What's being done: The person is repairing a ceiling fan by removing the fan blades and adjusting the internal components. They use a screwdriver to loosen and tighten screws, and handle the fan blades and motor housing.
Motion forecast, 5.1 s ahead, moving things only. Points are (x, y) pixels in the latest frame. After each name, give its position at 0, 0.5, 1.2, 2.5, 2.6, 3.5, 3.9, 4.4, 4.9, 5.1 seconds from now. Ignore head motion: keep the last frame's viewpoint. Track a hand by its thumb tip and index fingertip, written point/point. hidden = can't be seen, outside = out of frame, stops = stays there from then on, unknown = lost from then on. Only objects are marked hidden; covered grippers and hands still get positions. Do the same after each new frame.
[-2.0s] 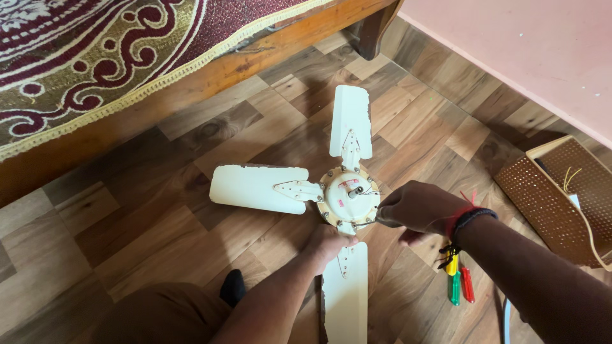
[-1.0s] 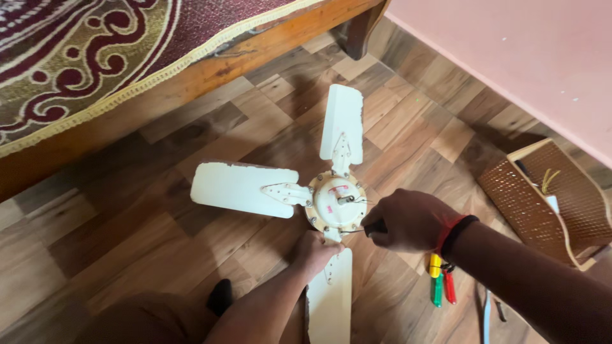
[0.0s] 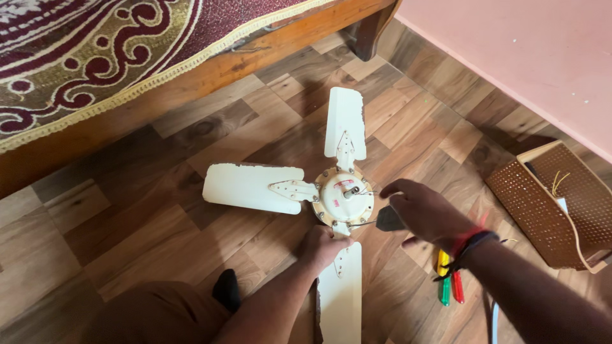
white three-blade ceiling fan: (343, 198) (343, 198) (344, 200) (339, 193) stops
black-handled screwdriver: (381, 221) (393, 225) (377, 221) (390, 256) (389, 255) (368, 245) (366, 240) (365, 235) (356, 228) (351, 219)
left hand: (354, 240)/(347, 244) (356, 239)/(356, 241) (355, 243)/(352, 246) (352, 239)/(344, 241) (353, 236)/(342, 240) (306, 246)/(285, 198) (316, 255)/(307, 212) (318, 255)/(309, 211) (320, 254)/(303, 193) (320, 254)/(306, 209)
right hand: (391, 200)/(385, 198) (388, 206)/(387, 209) (383, 218)/(380, 214) (394, 271)/(390, 252) (392, 271)/(388, 250) (373, 258)/(373, 237) (367, 252)/(368, 232) (371, 251)/(373, 228) (363, 237)/(362, 227) (358, 226)/(360, 222)

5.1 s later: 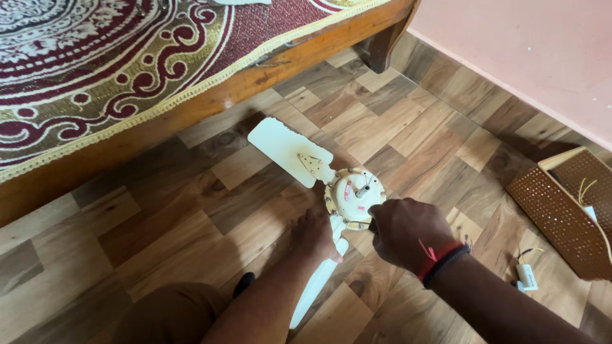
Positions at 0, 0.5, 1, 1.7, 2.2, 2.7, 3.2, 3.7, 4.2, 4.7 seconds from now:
black-handled screwdriver: (371, 225) (370, 216) (368, 217) (368, 214) (369, 215) (359, 217) (366, 210) (365, 215) (365, 217) (379, 216)
right hand: (379, 230)/(380, 227) (377, 224)/(377, 214) (374, 221)/(373, 211) (372, 222)/(374, 213) (374, 224)/(375, 213) (364, 218)/(360, 199) (374, 174)/(378, 158) (365, 208)/(372, 212) (365, 219)/(374, 220) (384, 230)/(379, 209)

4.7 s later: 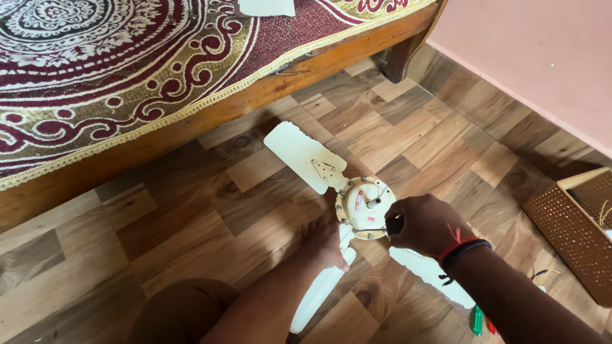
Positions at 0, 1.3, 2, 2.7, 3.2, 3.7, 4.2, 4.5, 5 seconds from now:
black-handled screwdriver: (389, 227) (385, 235) (372, 229) (373, 228) (388, 232) (384, 223) (396, 223) (405, 223) (417, 221)
left hand: (346, 270)/(338, 216) (355, 232)/(345, 230) (355, 235)/(342, 237) (353, 233)/(344, 236) (358, 231)/(347, 232) (358, 230)/(348, 231) (358, 231)/(348, 230) (358, 230)/(348, 229) (354, 228)/(334, 209)
right hand: (394, 242)/(390, 221) (379, 229)/(391, 239) (379, 236)/(383, 234) (377, 240)/(378, 228) (390, 239)/(389, 230) (385, 227)/(392, 219) (398, 228)/(404, 219) (408, 224)/(414, 216) (418, 227)/(427, 216)

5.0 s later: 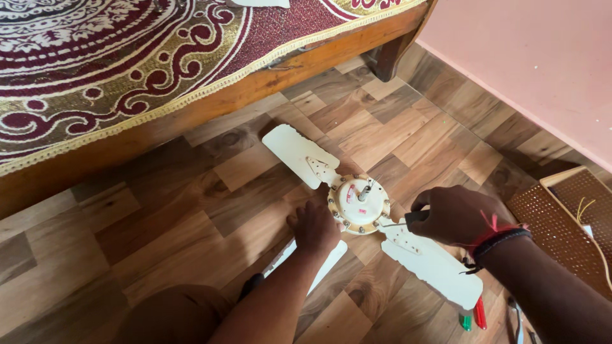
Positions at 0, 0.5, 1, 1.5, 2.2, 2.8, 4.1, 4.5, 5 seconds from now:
black-handled screwdriver: (409, 220) (414, 233) (393, 246) (392, 230) (378, 233) (376, 232) (391, 242) (397, 235) (385, 239)
left hand: (345, 227)/(325, 208) (329, 232)/(325, 199) (359, 238)/(332, 218) (358, 252)/(328, 216) (356, 246)/(340, 241) (358, 248)/(344, 245) (358, 250)/(341, 245) (366, 252)/(354, 249) (368, 255)/(357, 252)
right hand: (410, 226)/(419, 214) (414, 238)/(422, 227) (393, 249)/(402, 240) (391, 235)/(399, 227) (386, 239)/(380, 228) (384, 238)/(373, 227) (404, 254)/(387, 238) (407, 222)/(394, 221) (383, 242)/(381, 240)

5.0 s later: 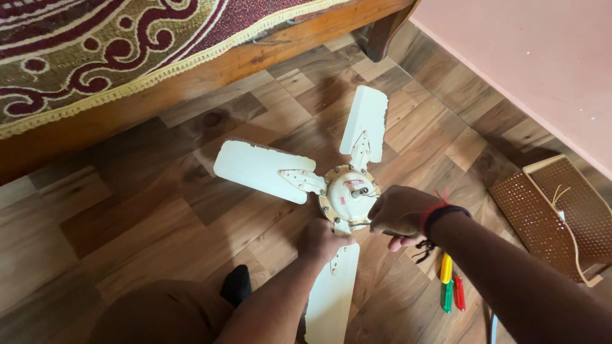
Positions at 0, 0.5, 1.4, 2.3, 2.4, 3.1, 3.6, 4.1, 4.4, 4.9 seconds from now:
white three-blade ceiling fan: (349, 197) (351, 198) (346, 197) (345, 193) (345, 193) (363, 219) (370, 220) stops
black-handled screwdriver: (375, 226) (385, 226) hidden (381, 214) (378, 208) (391, 240) (402, 244) (415, 253) (417, 252) (414, 256)
left hand: (355, 241)/(344, 238) (354, 242)/(339, 241) (354, 242)/(340, 237) (353, 237)/(333, 235) (354, 238)/(333, 234) (371, 271)/(357, 270) (361, 236)/(351, 194) (354, 255)/(338, 188) (362, 257)/(348, 179) (360, 259)/(367, 190)
right hand: (373, 229)/(370, 227) (388, 230)/(389, 229) (385, 220)/(384, 214) (384, 217)/(385, 193) (379, 210)/(386, 186) (386, 228)/(395, 238) (406, 246)/(408, 242) (417, 255)/(416, 252) (429, 253)/(422, 250) (417, 256)/(412, 251)

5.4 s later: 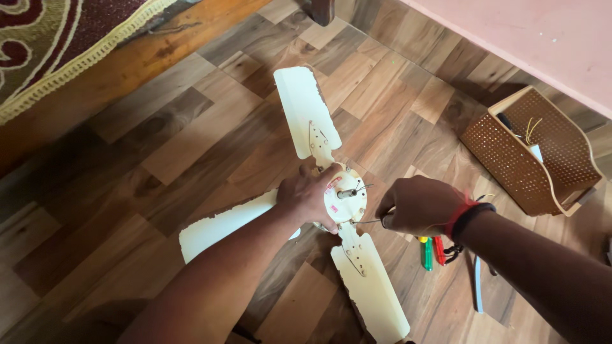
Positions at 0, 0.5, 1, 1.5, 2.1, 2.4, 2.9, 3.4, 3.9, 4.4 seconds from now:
black-handled screwdriver: (385, 221) (384, 224) (398, 222) (412, 225) (388, 218) (399, 219) (397, 203) (374, 205) (344, 214) (345, 210)
left hand: (331, 234)/(337, 165) (332, 233)/(338, 167) (327, 232)/(333, 166) (324, 233)/(337, 164) (325, 233)/(337, 164) (324, 230)/(334, 160) (305, 234)/(308, 175) (309, 231)/(299, 169) (309, 237)/(299, 198) (310, 237)/(300, 196)
right hand: (388, 221)/(383, 218) (397, 230)/(382, 225) (403, 232)/(401, 207) (419, 242)/(409, 217) (393, 213)/(388, 193) (408, 217)/(408, 206) (406, 209)/(410, 192) (388, 211)/(391, 187) (348, 220)/(354, 199) (349, 214)/(356, 197)

